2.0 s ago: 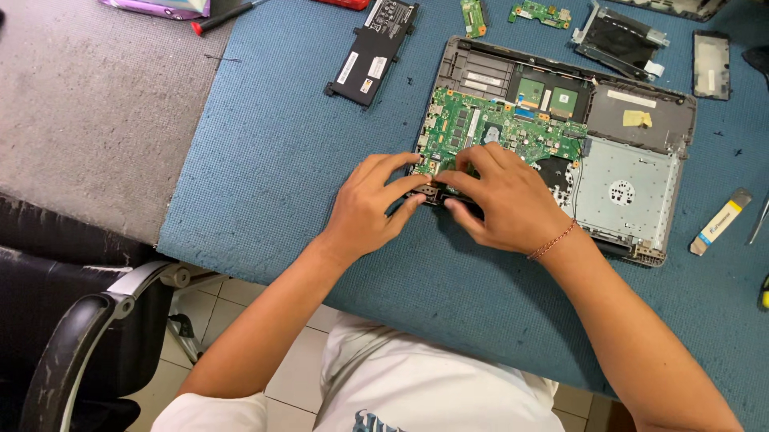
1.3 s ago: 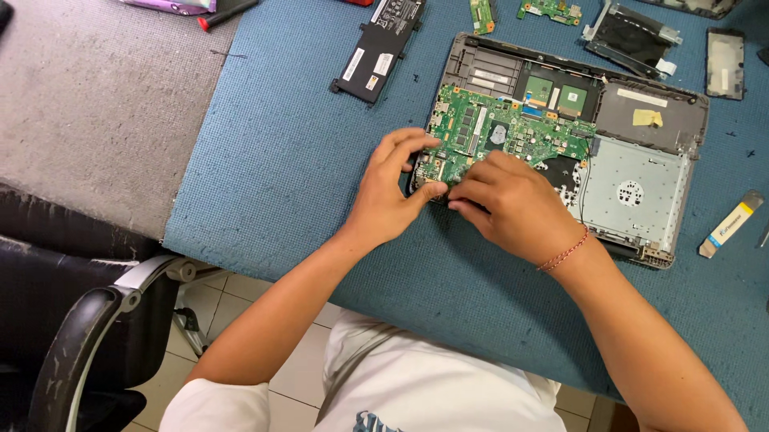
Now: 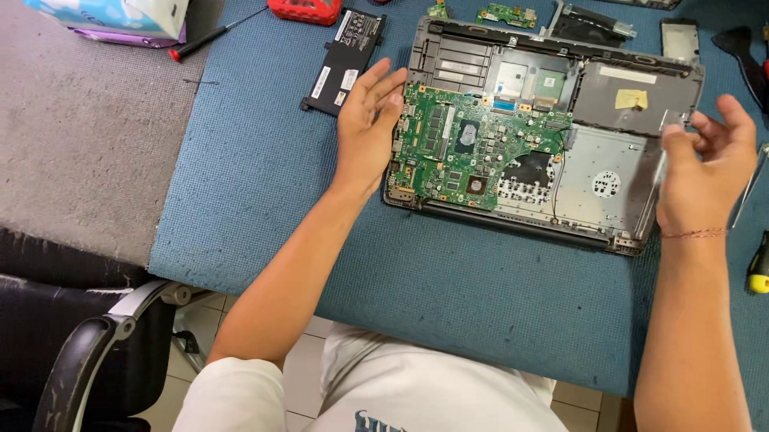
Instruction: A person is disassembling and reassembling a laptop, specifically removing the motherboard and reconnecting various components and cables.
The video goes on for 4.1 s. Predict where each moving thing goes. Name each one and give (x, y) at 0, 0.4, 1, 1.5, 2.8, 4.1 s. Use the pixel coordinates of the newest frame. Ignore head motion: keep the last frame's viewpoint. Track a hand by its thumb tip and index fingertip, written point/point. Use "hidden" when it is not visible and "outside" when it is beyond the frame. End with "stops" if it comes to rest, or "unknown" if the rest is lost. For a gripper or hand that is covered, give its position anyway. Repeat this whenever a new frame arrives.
opened laptop with green motherboard: (541, 139) (554, 136) (556, 133) (553, 137) (552, 133) (539, 138)
left hand: (401, 100)/(389, 63) (403, 118)/(387, 70) (405, 191)/(390, 98) (406, 192)/(398, 103) (403, 194)/(401, 109) (395, 196)/(388, 111)
right hand: (676, 125)/(718, 101) (699, 120)/(716, 97) (694, 117)/(711, 95) (691, 120)/(704, 95) (695, 122)/(710, 94) (419, 214)/(406, 206)

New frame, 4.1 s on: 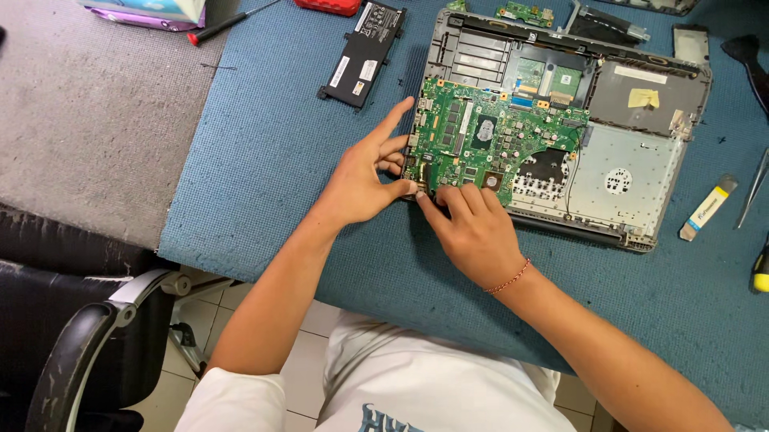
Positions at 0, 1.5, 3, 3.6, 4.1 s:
opened laptop with green motherboard: (555, 132) (542, 145) (561, 133) (561, 129) (561, 109)
left hand: (410, 187)/(407, 101) (411, 190)/(400, 108) (411, 166)/(408, 124) (417, 191)/(408, 116) (426, 171)/(414, 93)
right hand: (434, 204)/(422, 196) (436, 203)/(427, 189) (676, 155)/(692, 144) (684, 151)/(699, 146) (688, 124)/(705, 118)

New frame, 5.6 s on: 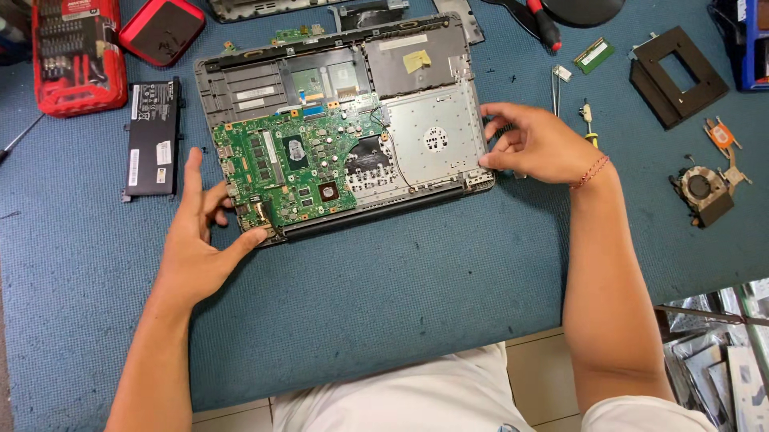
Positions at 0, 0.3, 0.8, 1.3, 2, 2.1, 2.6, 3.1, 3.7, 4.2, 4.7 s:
opened laptop with green motherboard: (344, 130) (347, 134) (352, 138) (354, 139) (361, 147) stops
yellow and black screwdriver: (591, 137) (591, 137) (591, 137) (591, 137) (595, 158) (603, 157) (405, 183) (389, 202) (389, 205) stops
left hand: (261, 233)/(190, 154) (261, 235)/(203, 162) (260, 230)/(198, 163) (253, 227)/(199, 169) (243, 214)/(217, 176) (238, 212)/(214, 176) (329, 192)/(328, 170) (321, 193)/(324, 190) (310, 189)/(309, 190) (312, 191)/(311, 194) (316, 199)/(318, 203)
right hand: (484, 165)/(478, 117) (484, 167)/(475, 127) (490, 174)/(475, 135) (489, 161)/(485, 158) (585, 141)/(597, 139) (596, 134)/(602, 134) (391, 181)/(377, 171) (377, 200)/(366, 193) (374, 200)/(365, 193) (377, 199)/(367, 192) (383, 203)/(368, 200)

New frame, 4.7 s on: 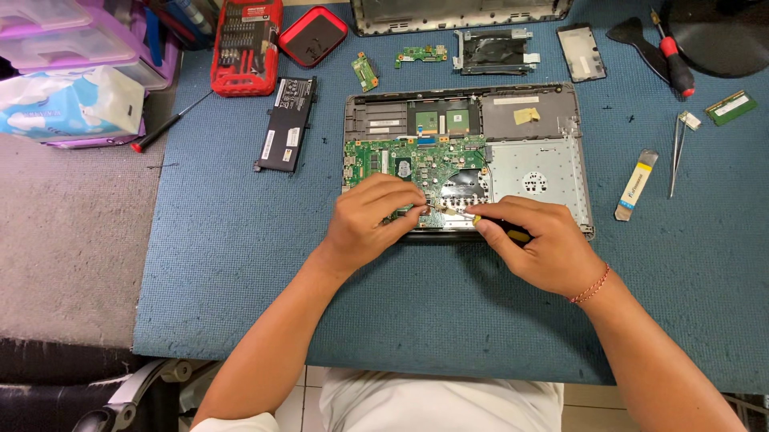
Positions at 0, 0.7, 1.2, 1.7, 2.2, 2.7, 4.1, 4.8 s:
yellow and black screwdriver: (495, 224) outside outside (687, 181) (675, 184) (661, 199) (711, 206) (710, 208)
left hand: (421, 201)/(423, 205) (484, 248)/(491, 219) (584, 241)/(576, 220) (581, 238)/(570, 224) (578, 239)/(568, 223) (580, 245)/(574, 218) (680, 195)/(729, 167) (694, 217)/(728, 148)
right hand: (482, 217)/(468, 211) (718, 195)/(708, 90) (695, 183)/(675, 172) (615, 204)/(615, 198) (608, 206)/(609, 198) (600, 212)/(606, 203) (605, 216)/(620, 194) (604, 220)/(629, 202)

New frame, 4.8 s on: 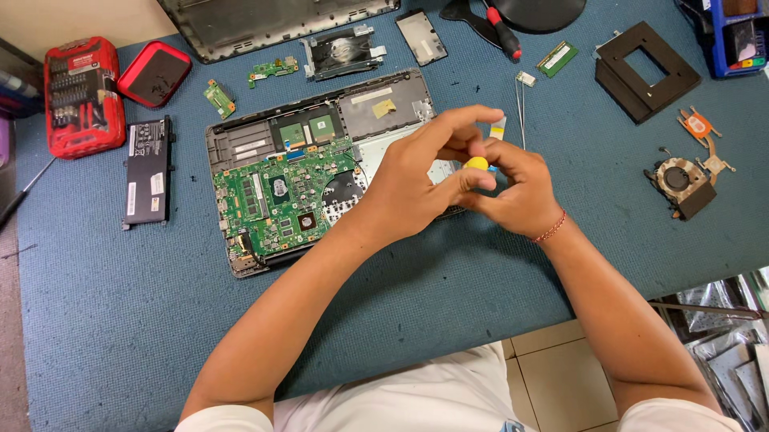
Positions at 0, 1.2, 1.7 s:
left hand: (493, 174)/(493, 109) (487, 179)/(491, 95) (491, 196)/(509, 121)
right hand: (453, 191)/(468, 170) (452, 189)/(472, 169) (449, 199)/(477, 186)

